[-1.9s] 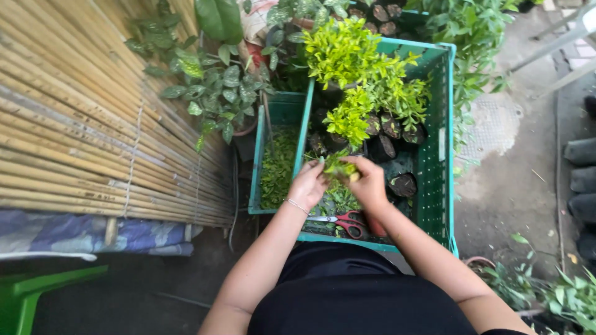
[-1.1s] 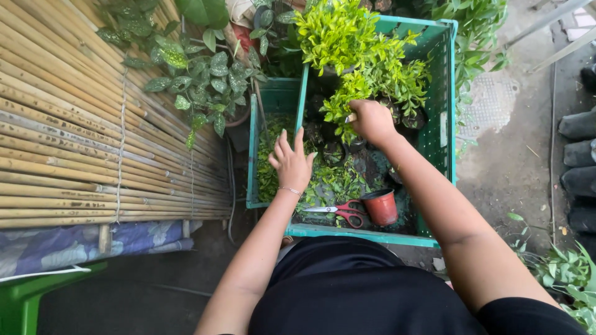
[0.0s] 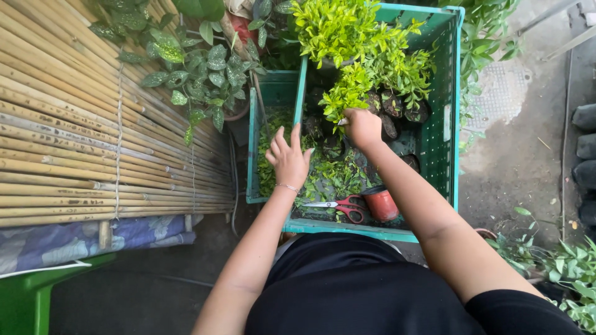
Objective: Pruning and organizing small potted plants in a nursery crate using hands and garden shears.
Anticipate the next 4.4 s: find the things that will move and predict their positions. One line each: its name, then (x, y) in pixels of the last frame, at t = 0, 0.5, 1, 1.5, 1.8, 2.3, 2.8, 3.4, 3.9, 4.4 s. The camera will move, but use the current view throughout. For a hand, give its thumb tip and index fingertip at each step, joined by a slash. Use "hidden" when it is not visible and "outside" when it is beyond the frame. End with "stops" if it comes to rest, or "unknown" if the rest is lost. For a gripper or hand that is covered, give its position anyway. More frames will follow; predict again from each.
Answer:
small knife with pale wooden handle: (343, 122) (343, 120) (467, 68) (397, 73) (422, 69) (507, 102) (448, 113) (383, 125) (309, 111) (305, 134)
leafy green cutting: hidden hidden hidden hidden hidden (464, 96) (437, 121) (376, 148) (285, 160) (288, 169)
left hand: (311, 152)/(297, 124) (311, 152)/(297, 125) (316, 146)/(301, 121) (319, 144)/(303, 120) (325, 143)/(306, 119) (472, 106)/(484, 85) (452, 123)/(444, 118) (383, 149)/(376, 146) (291, 161)/(288, 162) (279, 149)/(285, 148)
right hand: (345, 120)/(345, 119) (347, 118)/(348, 119) (451, 70)/(453, 62) (395, 75)/(401, 74) (420, 70)/(422, 68) (482, 100)/(481, 97) (438, 117)/(435, 116) (373, 133)/(374, 138) (298, 116)/(300, 116) (303, 130)/(293, 138)

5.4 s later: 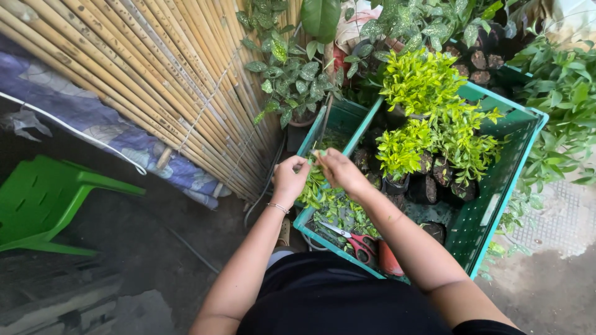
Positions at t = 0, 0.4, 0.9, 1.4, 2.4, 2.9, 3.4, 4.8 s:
small knife with pale wooden handle: (319, 158) (329, 142) (317, 157) (315, 160) (312, 162) (329, 144) (325, 147) (334, 138)
leafy green cutting: (312, 183) (310, 183) (309, 177) (304, 171) (271, 165) (270, 166) (271, 166) (303, 185)
right hand: (323, 153)/(319, 163) (332, 143)/(326, 151) (321, 153)/(317, 162) (320, 156)/(315, 166) (316, 159)/(313, 169) (333, 143)/(326, 150) (329, 146)/(322, 154) (338, 137)/(332, 144)

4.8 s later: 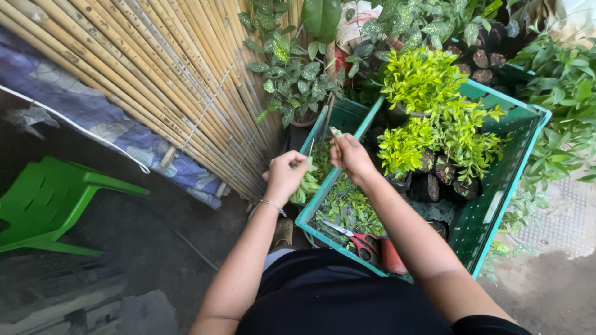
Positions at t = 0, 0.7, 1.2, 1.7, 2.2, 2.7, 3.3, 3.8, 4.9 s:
small knife with pale wooden handle: (335, 136) (351, 169) (467, 184) (420, 148) (389, 138) (377, 141) (377, 139) (448, 109) (496, 155)
leafy green cutting: (304, 182) (332, 157) (446, 169) (409, 143) hidden hidden hidden hidden hidden
left hand: (308, 165)/(304, 167) (325, 151)/(326, 148) (392, 168)/(373, 132) (395, 165)/(394, 145) (396, 166)/(394, 147) (397, 168)/(395, 156) (399, 167)/(397, 155) (441, 210)/(436, 172) (420, 185)/(421, 159)
right hand: (339, 134)/(333, 142) (331, 170)/(332, 154) (447, 171)/(450, 163) (410, 142)/(410, 135) (390, 140)/(385, 133) (381, 138)/(380, 140) (375, 141)/(379, 141) (441, 118)/(438, 103) (475, 154)/(481, 158)

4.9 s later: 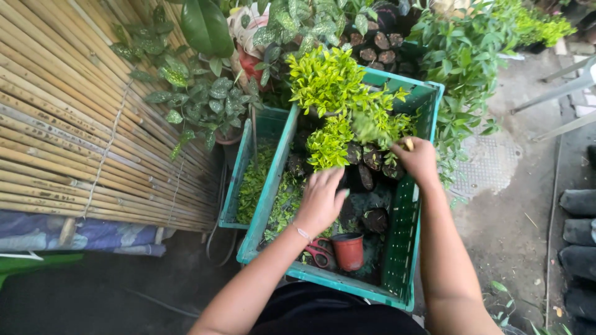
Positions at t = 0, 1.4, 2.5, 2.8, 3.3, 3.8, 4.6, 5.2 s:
small knife with pale wooden handle: (409, 143) (249, 181) (252, 167) (246, 158) (255, 166) (237, 178) (241, 171) (250, 156)
leafy green cutting: (372, 129) (235, 188) (238, 196) (229, 195) (232, 190) (229, 191) (232, 193) (236, 193)
left hand: (347, 195)/(341, 170) (229, 187)/(227, 183) (241, 181)/(242, 180) (235, 178)/(237, 182) (231, 178)/(236, 177) (229, 179)/(232, 180) (230, 184)/(234, 186) (233, 187)/(239, 186)
right hand: (392, 147)/(398, 149) (245, 190)/(250, 189) (243, 174)/(243, 174) (247, 159)/(241, 155) (255, 176)/(256, 168) (241, 175)/(238, 184) (247, 167)/(246, 177) (256, 156)/(252, 166)

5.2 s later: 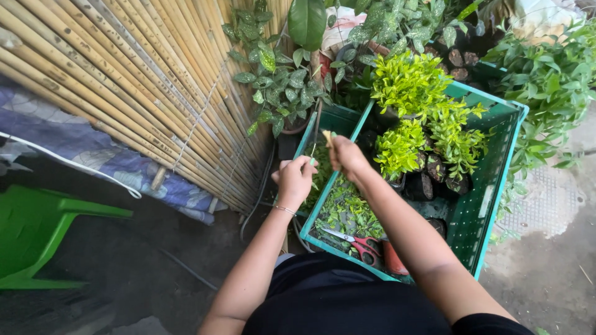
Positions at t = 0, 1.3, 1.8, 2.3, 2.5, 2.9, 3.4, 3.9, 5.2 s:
small knife with pale wooden handle: (329, 139) (324, 139) (316, 154) (347, 154) (352, 166) (395, 193) (416, 140) (375, 140) hidden
leafy green cutting: (311, 170) (305, 182) (308, 179) (324, 175) (337, 168) (381, 181) (402, 142) hidden hidden
left hand: (311, 163)/(314, 164) (302, 162)/(308, 164) (305, 159)/(309, 162) (314, 161)/(316, 160) (333, 163)/(333, 162) (377, 174)/(377, 178) (399, 175)/(378, 146) (401, 175)/(386, 147) (384, 185)/(375, 166)
right hand: (333, 139)/(329, 148) (331, 136)/(326, 148) (322, 151)/(319, 162) (342, 159)/(342, 157) (340, 167)/(342, 159) (393, 190)/(389, 173) (402, 138)/(407, 136) (371, 142)/(375, 140) (372, 149)/(372, 148)

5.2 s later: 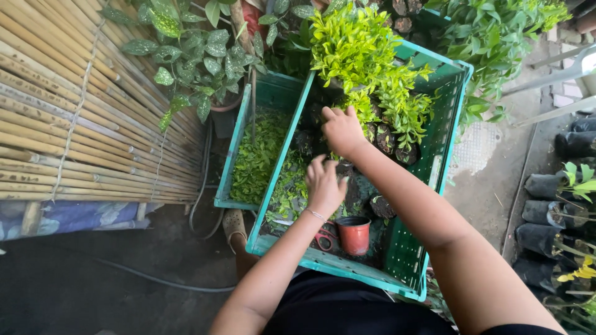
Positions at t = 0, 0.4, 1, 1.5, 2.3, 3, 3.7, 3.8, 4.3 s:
red-handled scissors: (318, 234) (318, 234) (318, 234) (318, 234) (318, 234) (332, 244) (351, 242) (354, 236) (335, 227)
small knife with pale wooden handle: hidden hidden hidden (364, 132) (342, 188) stops
yellow-green plant in black bag: (358, 116) (358, 116) (358, 116) (358, 116) (345, 140) (298, 161) (242, 152) (241, 155) (237, 156)
left hand: (347, 181)/(335, 159) (333, 185)/(321, 171) (328, 187)/(324, 170) (331, 187)/(323, 165) (344, 159)/(325, 132) (317, 195)/(314, 178) (259, 196)/(255, 161) (259, 195)/(254, 164) (250, 190)/(231, 158)
right hand: (330, 138)/(330, 137) (330, 138)/(329, 138) (334, 137)/(333, 133) (367, 152)/(366, 122) (348, 220)/(347, 217) (345, 254)/(351, 250) (364, 263)/(369, 245) (367, 265)/(377, 239) (344, 257)/(349, 235)

